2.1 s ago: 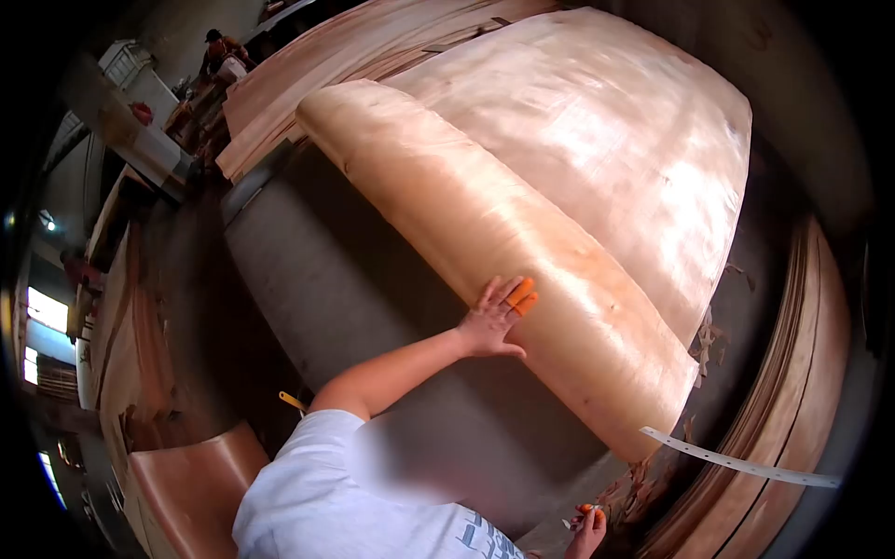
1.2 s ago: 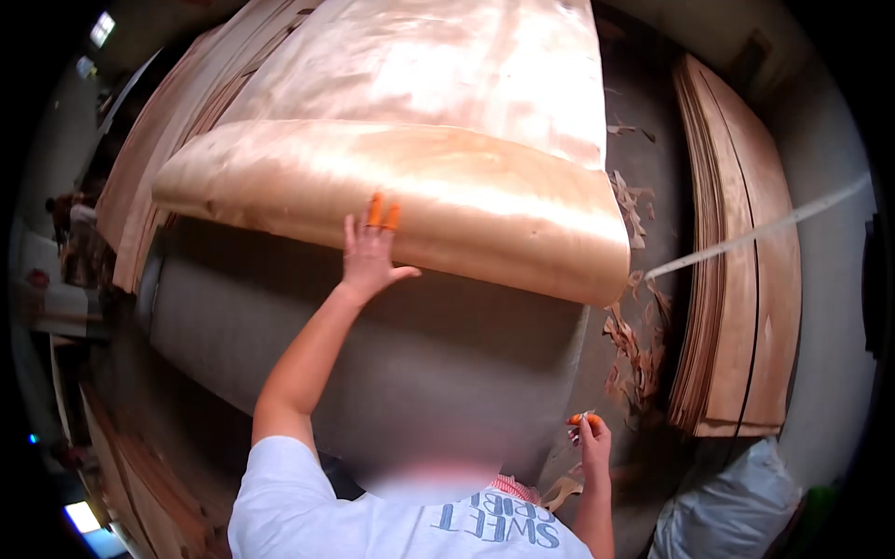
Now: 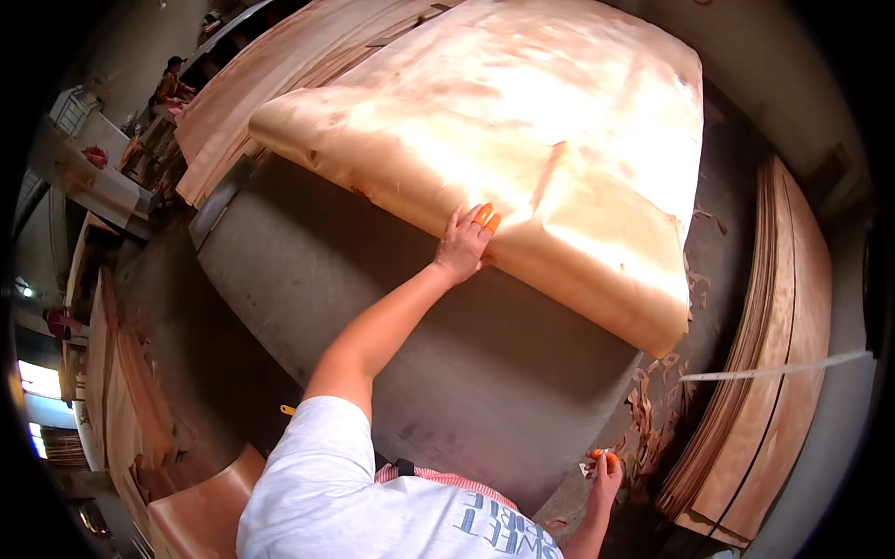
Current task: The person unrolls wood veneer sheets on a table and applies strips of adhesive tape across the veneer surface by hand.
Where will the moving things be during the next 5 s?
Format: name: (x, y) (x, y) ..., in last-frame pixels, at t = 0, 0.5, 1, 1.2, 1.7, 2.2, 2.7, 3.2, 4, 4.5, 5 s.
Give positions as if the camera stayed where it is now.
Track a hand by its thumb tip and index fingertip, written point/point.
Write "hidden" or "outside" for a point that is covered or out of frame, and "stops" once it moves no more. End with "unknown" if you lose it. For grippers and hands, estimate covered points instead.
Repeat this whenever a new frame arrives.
cracked wood veneer sheet: (482, 196) (489, 215) (500, 220) (488, 247) (434, 295) (434, 295) (412, 283) (420, 314) (381, 272) stops
short white tape strip: (592, 464) (602, 462) (600, 474) (604, 485) (624, 502) (606, 538) (543, 534) (535, 532) (377, 448) (318, 484) (294, 525)
left hand: (492, 260)/(497, 219) (467, 310)/(473, 268) (542, 260)/(532, 219) (511, 320)/(510, 274) (419, 453)/(418, 425) (461, 458)/(463, 417) (412, 383)/(417, 348) (394, 446)/(406, 437) (360, 440)/(367, 435) (270, 473)/(266, 464) (279, 526)/(279, 521)
right hand: (603, 454)/(596, 453) (611, 453)/(603, 453) (615, 465)/(608, 462) (623, 478)/(617, 475) (647, 491)/(649, 481) (610, 540)/(605, 535) (560, 555)/(557, 549) (548, 548)/(549, 538) (388, 460)/(386, 461) (367, 501)/(363, 498) (303, 526)/(300, 504)

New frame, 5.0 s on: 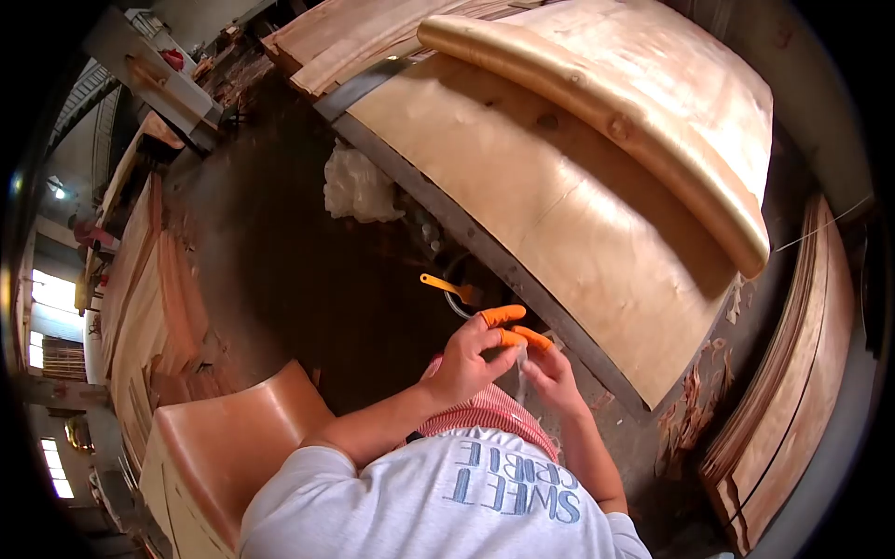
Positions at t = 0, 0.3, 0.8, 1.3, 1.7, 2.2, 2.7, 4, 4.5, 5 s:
short white tape strip: (520, 356) (446, 254) (421, 155) (423, 150) (423, 148) (425, 152) (426, 153) (468, 202) stops
left hand: (514, 350)/(518, 340) (432, 237)/(436, 228) (414, 146)/(408, 149) (413, 141)/(407, 135) (417, 157)/(415, 134) (415, 160)/(417, 141) (416, 169)/(423, 149) (452, 223)/(464, 196) stops
right hand: (520, 364)/(521, 334) (457, 261)/(454, 265) (425, 159)/(423, 167) (428, 155)/(430, 162) (427, 154)/(428, 160) (428, 155)/(428, 161) (426, 154)/(427, 162) (469, 199)/(473, 208) stops

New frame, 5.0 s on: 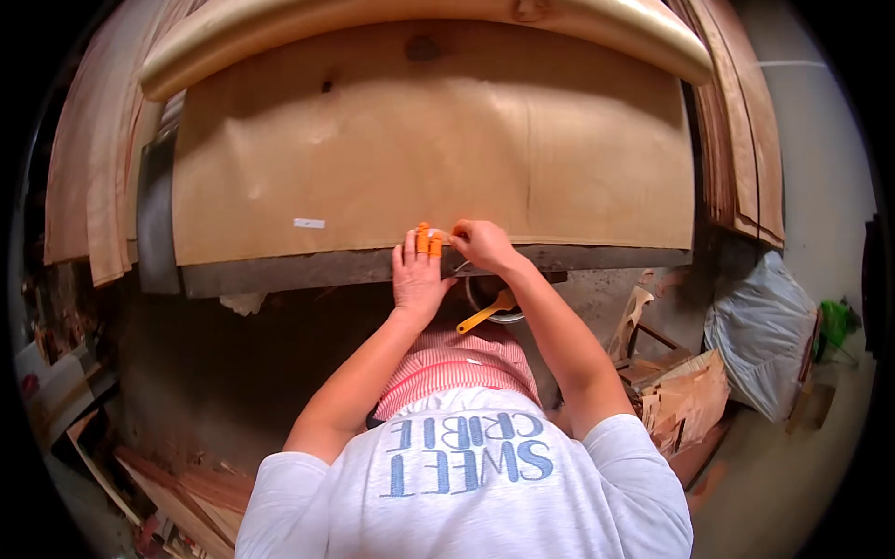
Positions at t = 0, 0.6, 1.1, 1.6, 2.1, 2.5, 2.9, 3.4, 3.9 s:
short white tape strip: (447, 236) (532, 204) (566, 184) (513, 227) (518, 230) (517, 230) (514, 231) (514, 232) (523, 231)
left hand: (454, 279)/(433, 234) (456, 269)/(438, 228) (530, 218)/(499, 183) (528, 259)/(497, 227) (530, 271)/(511, 231) stops
right hand: (449, 237)/(457, 235) (543, 210)/(541, 215) (574, 187)/(565, 187) (524, 225)/(521, 227) (526, 231)/(525, 231) (523, 230)/(524, 228) (522, 230)/(522, 227) (520, 231)/(523, 231) (536, 227)/(537, 225)

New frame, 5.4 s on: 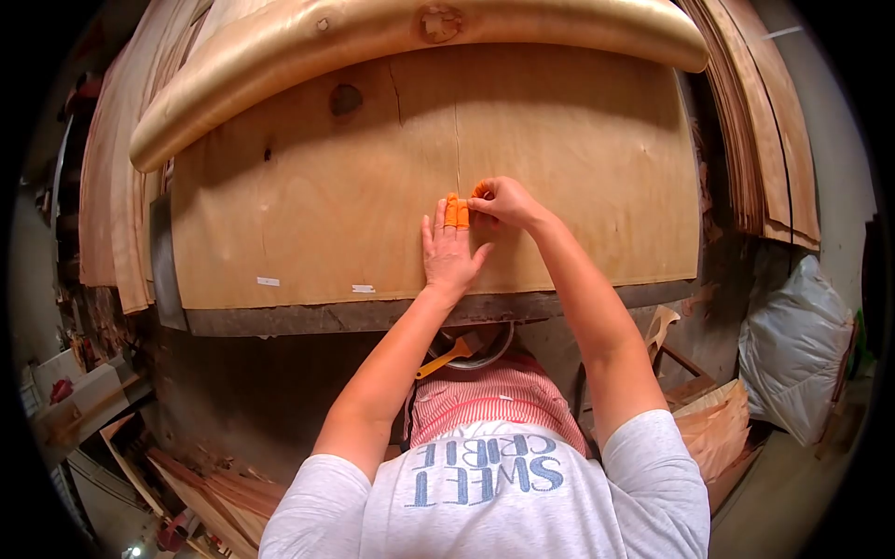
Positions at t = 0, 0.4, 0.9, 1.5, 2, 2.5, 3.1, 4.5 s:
short white tape strip: (468, 203) (472, 204) (511, 183) (556, 266) (572, 266) (550, 228) (263, 246) (268, 242)
left hand: (489, 247)/(460, 204) (489, 246)/(461, 205) (493, 251)/(468, 208) (543, 306)/(546, 273) (559, 311)/(550, 282) (518, 291)/(510, 263) (272, 269)/(255, 253) (277, 309)/(243, 278)
right hand: (470, 201)/(477, 206) (478, 204)/(485, 209) (522, 177)/(524, 179) (569, 266)/(574, 271) (580, 265)/(583, 265) (549, 218)/(548, 225) (266, 241)/(278, 246) (420, 385)/(425, 386)

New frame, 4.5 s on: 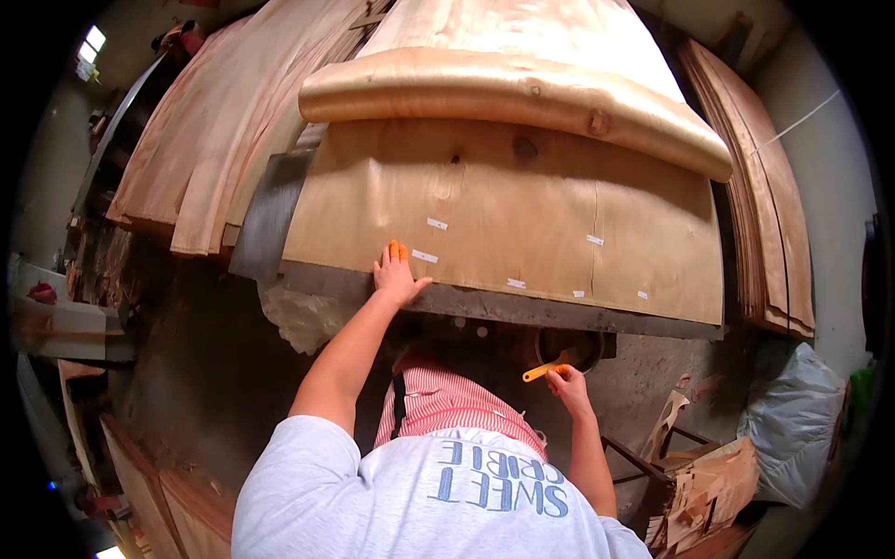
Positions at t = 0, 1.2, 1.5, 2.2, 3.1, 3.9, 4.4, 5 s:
knotted wood veneer sheet: (524, 95) (507, 112) (497, 111) (495, 140) (490, 157) (518, 192) (556, 211) (561, 215)
left hand: (428, 281)/(401, 244) (364, 101)/(359, 81) (345, 129)/(343, 119) (331, 148)/(333, 140) (334, 233)/(338, 228) (538, 268)/(533, 230) (636, 317)/(630, 290) (677, 294)/(658, 284)
right hand: (549, 370)/(549, 374) (464, 335)/(461, 352) (467, 345)/(472, 340) (445, 350)/(451, 347) (455, 440)/(457, 438) (485, 513)/(486, 506) (579, 510)/(579, 505) (697, 421)/(696, 414)

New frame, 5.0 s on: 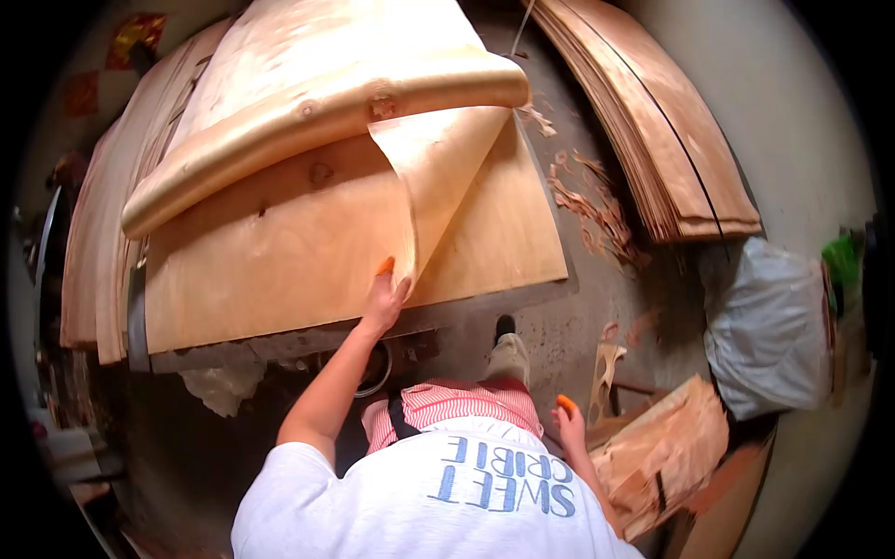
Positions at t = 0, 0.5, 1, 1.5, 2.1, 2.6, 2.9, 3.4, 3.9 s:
knotted wood veneer sheet: (329, 231) (367, 235) (347, 246) stops
short white tape strip: hidden hidden hidden hidden (547, 210) (480, 315) (421, 311) (408, 293) (409, 293)
long white perforated tape: (523, 25) (523, 25) outside outside outside stops
left hand: (412, 279)/(403, 271) (511, 301)/(494, 275) (520, 265)/(507, 250) (585, 36)/(557, 24) (524, 141)/(514, 135) (470, 313)/(466, 313) (398, 319)/(395, 323) (390, 295)/(380, 298) (409, 309)/(392, 291)
right hand: (559, 408)/(559, 397) (599, 181)/(592, 172) outside (555, 67)/(535, 63) (558, 184)/(537, 168) (482, 307)/(464, 295) (443, 305)/(446, 306) (425, 291)/(430, 288) (426, 290)/(431, 291)

